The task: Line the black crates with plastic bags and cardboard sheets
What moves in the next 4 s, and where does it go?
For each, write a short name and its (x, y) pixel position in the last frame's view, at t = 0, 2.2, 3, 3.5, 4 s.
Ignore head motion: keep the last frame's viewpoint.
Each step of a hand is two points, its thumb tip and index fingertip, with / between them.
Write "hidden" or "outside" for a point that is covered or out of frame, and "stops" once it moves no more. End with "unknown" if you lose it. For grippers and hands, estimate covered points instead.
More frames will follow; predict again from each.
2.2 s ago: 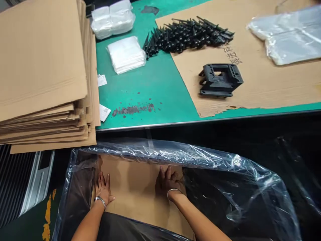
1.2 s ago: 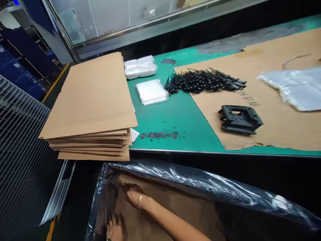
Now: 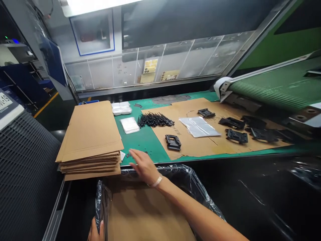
brown cardboard sheet: (91, 129) hidden outside outside outside
left hand: (98, 221)/(97, 216) outside outside outside outside

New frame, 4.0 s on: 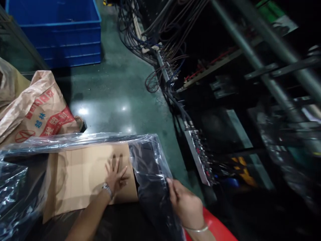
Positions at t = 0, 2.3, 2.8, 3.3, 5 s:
black crate with plastic liner: (90, 194) (87, 175) stops
brown cardboard sheet: (90, 177) (96, 173) (102, 173) (100, 171) (97, 176)
left hand: (125, 184)/(125, 166) (69, 169)/(56, 162) (72, 173)/(61, 163) (68, 179)/(69, 158) outside/(20, 225)

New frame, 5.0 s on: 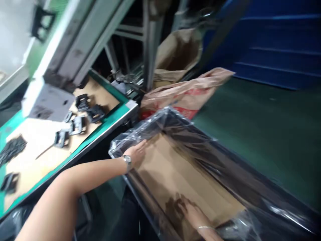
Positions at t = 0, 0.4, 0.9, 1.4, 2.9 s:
black crate with plastic liner: (196, 184) (168, 183) (161, 191) (143, 210) hidden
brown cardboard sheet: (183, 184) (172, 183) (172, 183) (172, 183) hidden
left hand: (145, 156)/(151, 150) outside/(83, 227) outside outside outside
right hand: (182, 202)/(181, 197) (144, 232)/(144, 211) (141, 231)/(143, 211) outside/(138, 222) unknown

